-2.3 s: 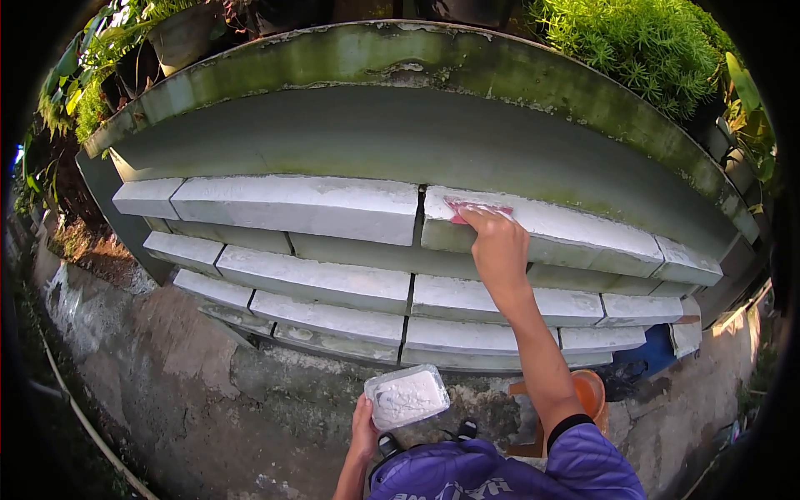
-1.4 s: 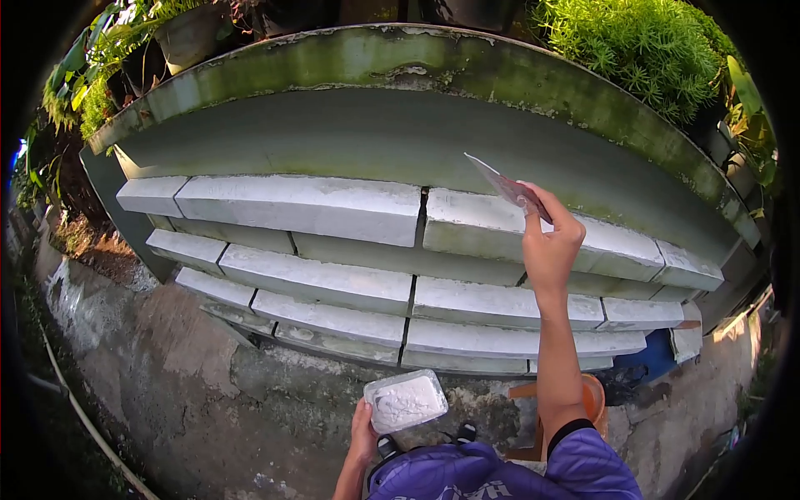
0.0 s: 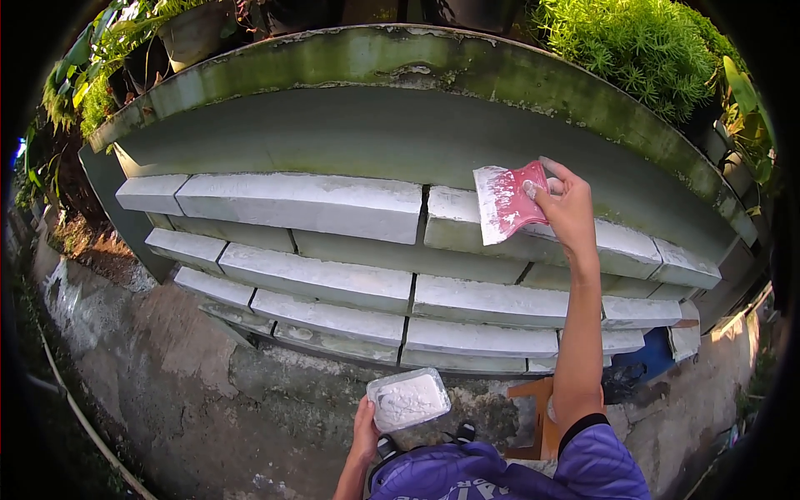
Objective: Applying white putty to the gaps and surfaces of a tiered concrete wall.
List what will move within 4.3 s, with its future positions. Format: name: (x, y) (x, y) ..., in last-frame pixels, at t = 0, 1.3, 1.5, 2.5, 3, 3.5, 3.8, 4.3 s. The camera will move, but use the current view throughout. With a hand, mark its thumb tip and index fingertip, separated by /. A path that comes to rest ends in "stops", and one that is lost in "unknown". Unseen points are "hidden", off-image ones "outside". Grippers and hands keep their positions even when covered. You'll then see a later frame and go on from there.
red putty scraper: (511, 200) (482, 201) (473, 206) (485, 211) (468, 219) (560, 240) (605, 254) (644, 254)
plastic tray of white putty: (408, 400) (409, 396) (408, 395) (408, 397) (411, 396) (442, 394) (463, 390) (477, 388)
left hand: (367, 403)/(375, 391) (369, 398)/(377, 388) (369, 399)/(376, 388) (369, 399)/(377, 389) (369, 396)/(383, 386) (406, 390)/(417, 385) (429, 384)/(439, 379) (446, 383)/(453, 379)
right hand: (527, 187)/(531, 165) (490, 226)/(473, 207) (478, 226)/(460, 209) (472, 229)/(471, 216) (463, 245)/(456, 228) (568, 263)/(562, 248) (606, 277)/(605, 265) (648, 279)/(647, 266)

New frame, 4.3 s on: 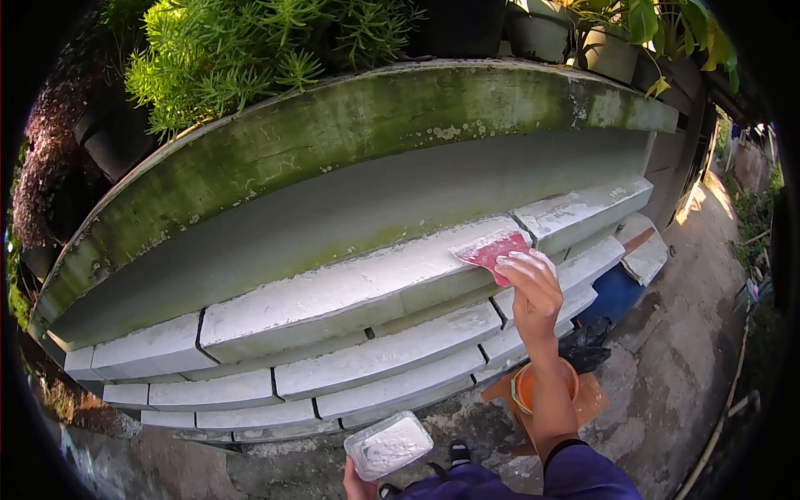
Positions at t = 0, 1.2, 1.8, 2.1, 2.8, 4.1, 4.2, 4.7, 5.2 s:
red putty scraper: (492, 250) (499, 274) (428, 390) (396, 430) (407, 416) (411, 418) (417, 418) (408, 428) (417, 318)
plastic tray of white putty: (389, 446) (394, 441) (378, 441) (394, 435) (411, 430) (401, 441) (395, 444) (378, 451) (371, 454)
left hand: (348, 455)/(363, 444) (347, 455)/(365, 442) (341, 455)/(348, 443) (358, 444)/(361, 430) (376, 430)/(385, 419) (364, 448)/(371, 435) (358, 451)/(367, 439) (340, 459)/(352, 447) (329, 465)/(344, 453)
right hand: (516, 277)/(502, 266) (513, 305)/(500, 294) (459, 396)/(446, 390) (419, 423)/(396, 410) (424, 407)/(400, 390) (419, 399)/(406, 388) (425, 399)/(414, 390) (420, 411)/(409, 402) (438, 329)/(437, 304)

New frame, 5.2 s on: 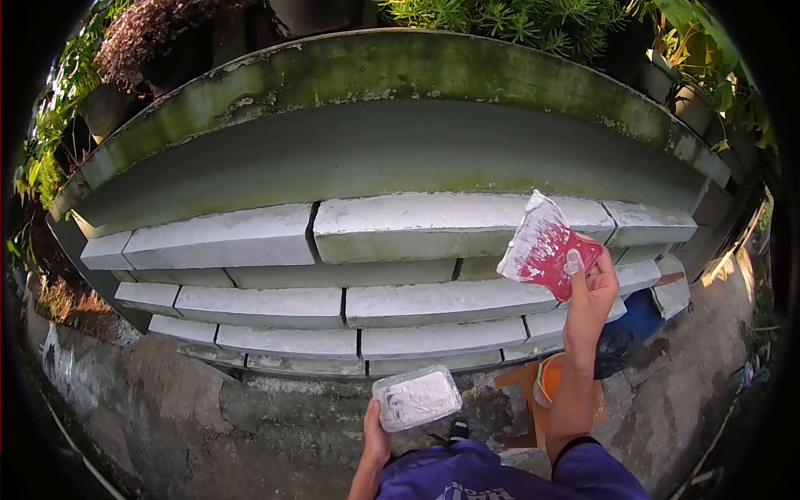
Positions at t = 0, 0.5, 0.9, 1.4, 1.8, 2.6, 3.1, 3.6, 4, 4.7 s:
red putty scraper: (549, 249) (426, 207) (435, 202) (443, 209) (355, 234) (354, 225) (360, 224) (394, 228) (467, 204) (513, 237)
plastic tray of white putty: (416, 397) (401, 397) (394, 399) (398, 399) (397, 399) (386, 407) (386, 404) (387, 402) (393, 397) (400, 392)
left hand: (372, 402)/(387, 393) (357, 406)/(370, 395) (352, 407)/(365, 396) (357, 405)/(369, 395) (351, 405)/(367, 395) (341, 416)/(358, 404) (341, 411)/(357, 400) (342, 410)/(359, 399) (348, 403)/(365, 394) (358, 397)/(374, 388)
right hand: (565, 260)/(566, 241) (441, 219)/(425, 213) (451, 222)/(433, 208) (433, 228)/(425, 217) (342, 255)/(339, 240) (331, 243)/(328, 237) (356, 250)/(339, 235) (398, 255)/(379, 240) (475, 228)/(461, 212) (519, 263)/(506, 245)

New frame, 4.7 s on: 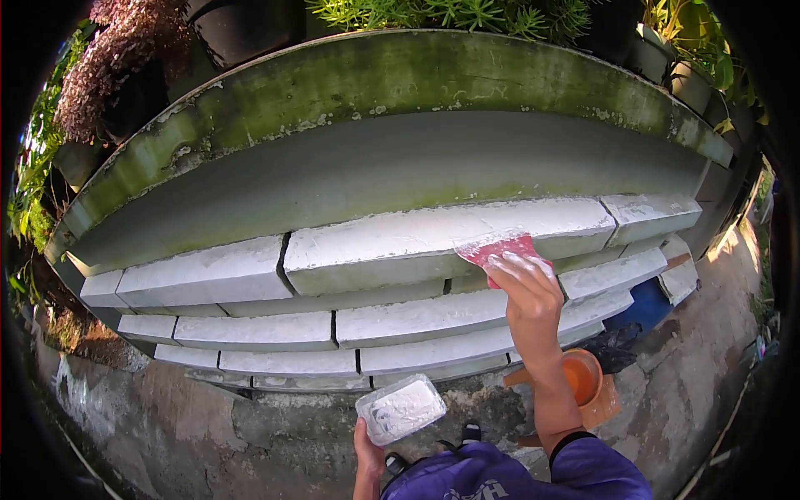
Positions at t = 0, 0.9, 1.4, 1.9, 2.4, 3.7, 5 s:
red putty scraper: (499, 252) (427, 264) (358, 252) (331, 262) (334, 259) (345, 278) (325, 227)
plastic tray of white putty: (400, 409) (387, 411) (374, 415) (367, 417) (374, 418) (377, 418) (382, 416)
left hand: (357, 418)/(374, 406) (345, 424)/(362, 410) (333, 430)/(348, 416) (326, 433)/(341, 418) (332, 433)/(347, 418) (335, 432)/(350, 417) (338, 429)/(354, 413)
right hand: (508, 280)/(491, 262) (416, 295)/(408, 275) (353, 291)/(340, 272) (319, 287)/(304, 272) (317, 283)/(310, 271) (338, 316)/(321, 298) (302, 266)/(301, 257)

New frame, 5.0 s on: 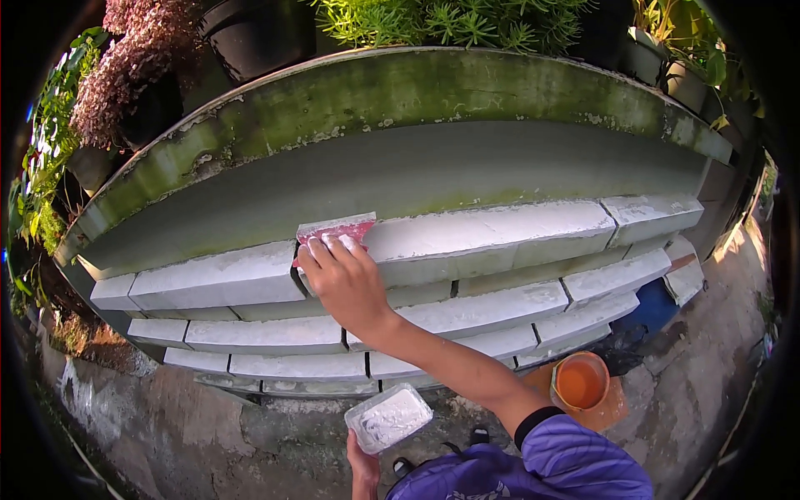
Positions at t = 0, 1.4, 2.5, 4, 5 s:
red putty scraper: (335, 234) (432, 385) (487, 356) (463, 372) (466, 366)
plastic tray of white putty: (389, 419) (428, 406) (486, 378) (460, 383) (460, 385)
left hand: (346, 431)/(361, 416) (390, 404)/(405, 394) (446, 377)/(455, 370) (423, 384)/(434, 375) (426, 387)/(432, 375)
right hand: (314, 270)/(313, 261) (442, 388)/(427, 370) (498, 348)/(485, 330) (476, 369)/(465, 358) (483, 364)/(472, 351)

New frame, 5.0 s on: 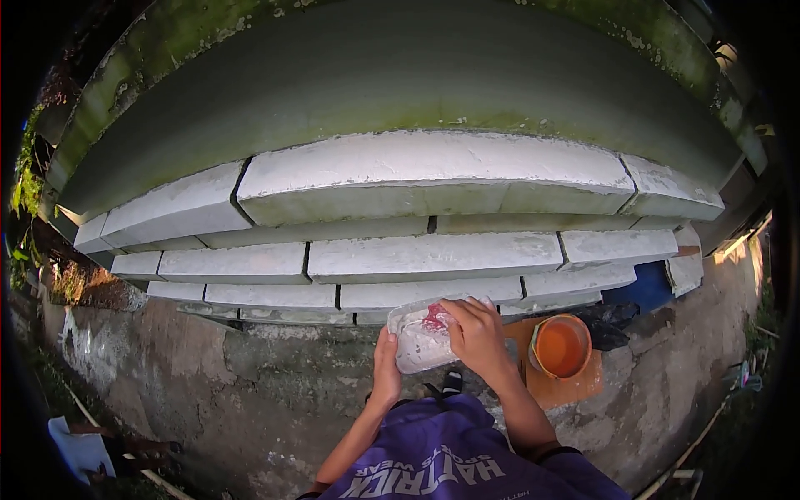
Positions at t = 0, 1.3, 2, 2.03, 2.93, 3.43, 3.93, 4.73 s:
red putty scraper: (434, 320) (417, 339) (431, 402) (430, 406) (447, 462) (433, 475) outside outside
plastic tray of white putty: (428, 336) (412, 340) (431, 395) (430, 399) (443, 451) (432, 460) (374, 481) (357, 493)
left hand: (388, 335)/(399, 320) (367, 341)/(379, 324) (389, 383)/(403, 373) (387, 386)/(402, 376) (407, 458)/(416, 443) (395, 465)/(401, 449) (337, 486)/(348, 471) (318, 491)/(334, 480)
right hand: (454, 320)/(443, 303) (441, 346)/(436, 332) (448, 417)/(448, 409) (448, 419)/(448, 411) (464, 461)/(458, 457) (450, 474)/(444, 472) outside outside

